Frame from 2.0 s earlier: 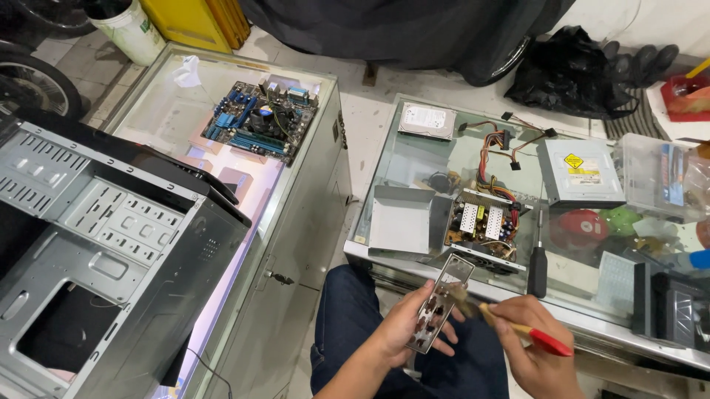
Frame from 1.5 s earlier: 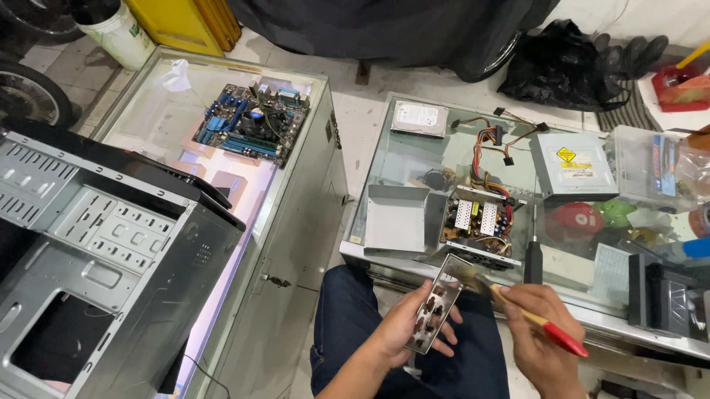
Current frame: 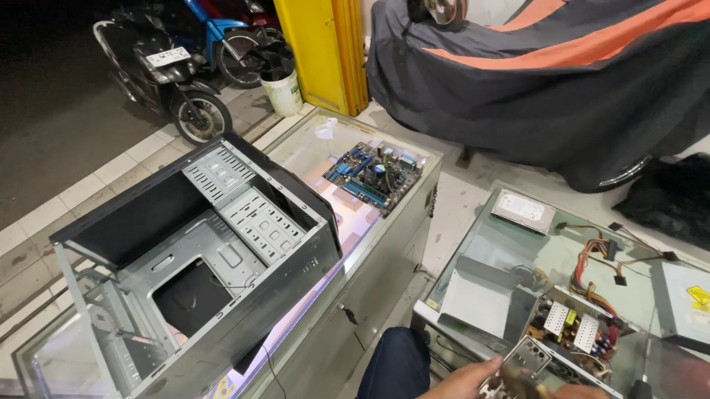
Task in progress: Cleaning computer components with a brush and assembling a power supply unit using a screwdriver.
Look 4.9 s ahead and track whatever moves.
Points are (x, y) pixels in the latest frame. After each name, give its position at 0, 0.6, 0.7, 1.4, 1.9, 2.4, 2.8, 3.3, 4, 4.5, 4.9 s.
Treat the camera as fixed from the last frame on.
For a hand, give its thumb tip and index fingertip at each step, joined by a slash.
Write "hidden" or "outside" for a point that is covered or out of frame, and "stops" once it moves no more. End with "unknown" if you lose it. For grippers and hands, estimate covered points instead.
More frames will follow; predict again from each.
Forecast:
metal I/O shield plate: (517, 370) outside outside outside outside outside outside outside outside stops
gray metal power supply cover: (485, 299) (485, 299) (485, 299) (485, 299) (485, 299) (485, 299) (485, 299) (485, 299) (478, 301) (444, 362) outside
left hand: (497, 347)/(500, 364) outside/(529, 397) outside outside outside outside outside outside/(455, 370) (463, 328)/(466, 327) (411, 326)/(413, 330) (474, 366)/(472, 349)
right hand: (601, 391)/(596, 381) outside outside outside outside outside outside outside outside outside outside

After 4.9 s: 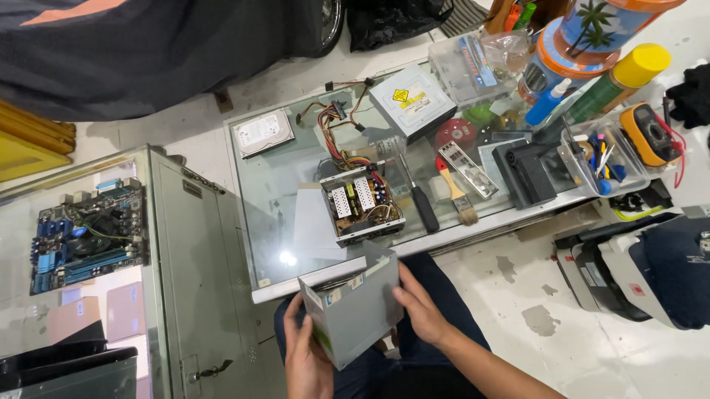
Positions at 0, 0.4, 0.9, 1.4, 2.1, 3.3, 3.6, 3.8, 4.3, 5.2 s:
gray metal power supply cover: (355, 310) (385, 282) (372, 207) (366, 191) (362, 183) (365, 197) (365, 196) (364, 197) (364, 199) (376, 215)
left hand: (306, 313)/(302, 295) (333, 291)/(333, 272) (328, 222)/(326, 212) (324, 200)/(320, 200) (324, 194)/(321, 193) (329, 204)/(325, 203) (328, 202)/(326, 203) (328, 202)/(326, 204) (327, 205)/(326, 204) (352, 245)/(327, 217)
right hand: (397, 288)/(389, 256) (423, 262)/(425, 240) (406, 202)/(403, 176) (399, 184)/(400, 162) (395, 178)/(397, 155) (397, 194)/(399, 173) (398, 190)/(398, 172) (396, 190)/(396, 173) (395, 192)/(395, 176) (424, 217)/(421, 198)

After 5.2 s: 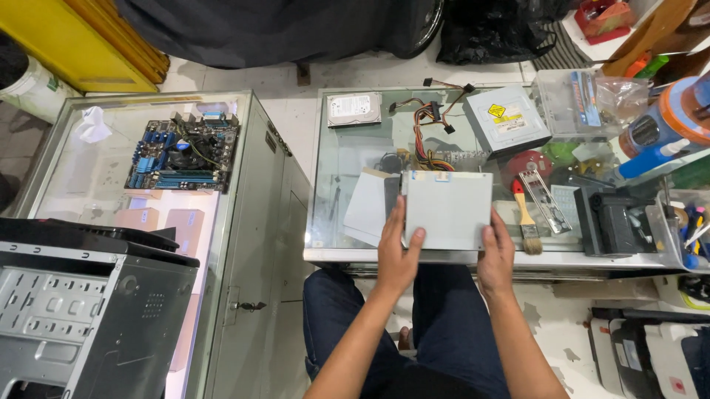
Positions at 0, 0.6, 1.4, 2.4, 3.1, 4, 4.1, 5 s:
gray metal power supply cover: (447, 211) (452, 196) (454, 190) (441, 193) (438, 200) (415, 197) (416, 197) (421, 198)
left hand: (424, 228)/(405, 197) (430, 215)/(407, 185) (419, 202)/(404, 180) (413, 200)/(398, 186) (411, 205)/(394, 190) (409, 192)/(392, 175) (406, 192)/(391, 174) (401, 200)/(382, 184)
right hand: (492, 227)/(492, 209) (498, 208)/(495, 193) (476, 233)/(505, 175) (469, 215)/(478, 179) (465, 222)/(476, 188) (439, 240)/(445, 223) (441, 242)/(449, 224) (450, 229)/(451, 226)

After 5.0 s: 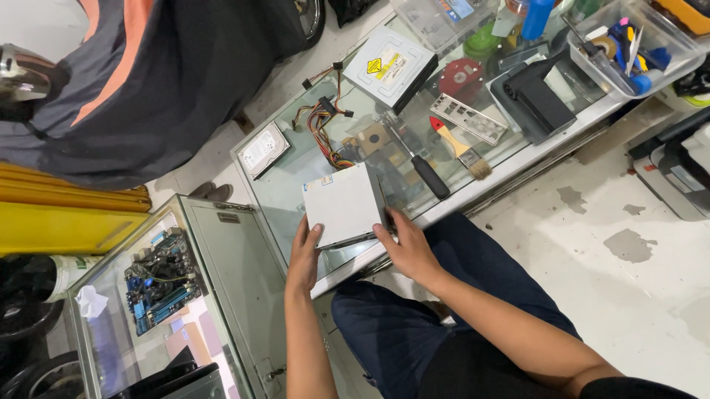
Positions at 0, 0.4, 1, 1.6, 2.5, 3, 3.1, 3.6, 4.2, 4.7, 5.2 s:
gray metal power supply cover: (343, 205) (341, 206) (342, 206) (347, 210) (362, 237) (344, 234) (342, 231) (337, 220) (345, 212) stops
power supply unit with cables: (348, 215) (346, 215) (345, 218) (348, 221) (342, 227) (330, 225) (330, 224) (338, 224) (351, 220) (354, 211) (351, 214)
left hand: (323, 222)/(310, 210) (324, 220)/(311, 209) (324, 217)/(314, 212) (321, 222)/(316, 218) (329, 240)/(299, 222) (308, 237)/(295, 216) (304, 235)/(294, 214) (300, 224)/(298, 209) (307, 215)/(309, 203) (336, 204)/(309, 191) (343, 203)/(311, 191)
right hand: (376, 221)/(388, 208) (376, 218)/(386, 208) (374, 216)/(385, 207) (373, 192)/(385, 187) (378, 178)/(364, 173) (354, 186)/(338, 171) (353, 187)/(337, 172) (347, 184)/(339, 175) (352, 175)/(349, 176) (354, 170)/(357, 156) (480, 86)/(478, 82)

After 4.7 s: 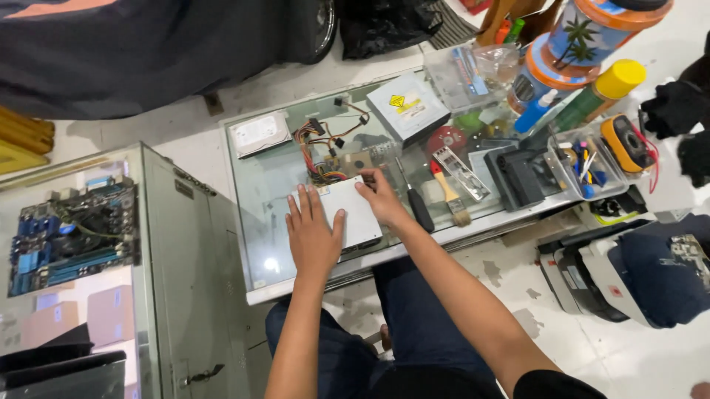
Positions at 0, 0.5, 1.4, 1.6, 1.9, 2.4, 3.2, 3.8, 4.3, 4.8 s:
small metal screw: hidden hidden hidden hidden (493, 194) (465, 224) (423, 258) (406, 265) (385, 271) (343, 270)
left hand: (340, 211)/(312, 190) (345, 212)/(313, 191) (348, 213)/(315, 191) (340, 219)/(328, 195) (387, 257)/(384, 233) (380, 256)/(383, 234) (364, 268)/(345, 242) (370, 270)/(359, 244) (383, 272)/(386, 269) (344, 270)/(338, 269)
right hand: (356, 186)/(360, 174) (481, 153)/(480, 149) (464, 123)/(466, 119) (480, 127)/(482, 120) (488, 196)/(500, 189) (462, 227)/(482, 219) (423, 259)/(432, 256) (405, 265)/(410, 263) (392, 276)/(391, 269) (428, 212)/(433, 199)

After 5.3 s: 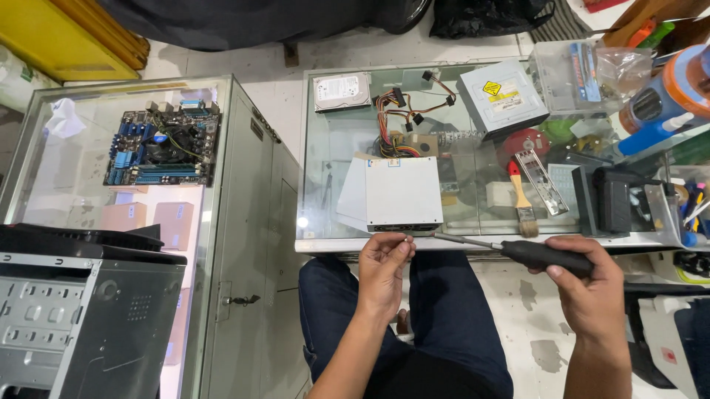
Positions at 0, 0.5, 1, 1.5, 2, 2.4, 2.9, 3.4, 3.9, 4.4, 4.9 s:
black-handled screwdriver: (514, 249) (496, 257) (498, 256) (517, 239) (495, 211) (488, 207) (479, 205) (453, 202) (453, 202) (460, 192) (467, 198)
small metal screw: (409, 237) (412, 248) (413, 246) (431, 232) (433, 221) (431, 220) (428, 220) (427, 221) hidden hidden hidden
left hand: (408, 244)/(403, 238) (410, 252)/(403, 245) (411, 252)/(407, 246) (424, 247)/(422, 227) (418, 233)/(428, 221) (418, 233)/(428, 221) (417, 233)/(428, 221) (418, 235)/(430, 221) (469, 210)/(449, 186) (472, 209)/(452, 186) (480, 211)/(462, 183)
right hand: (548, 267)/(552, 246) (532, 272)/(534, 251) (538, 263)/(537, 247) (559, 247)/(561, 232) (527, 211)/(525, 195) (518, 208)/(515, 192) (507, 208)/(506, 192) (454, 203)/(476, 184) (446, 194)/(468, 174) (455, 200)/(483, 182) (493, 201)/(475, 189)

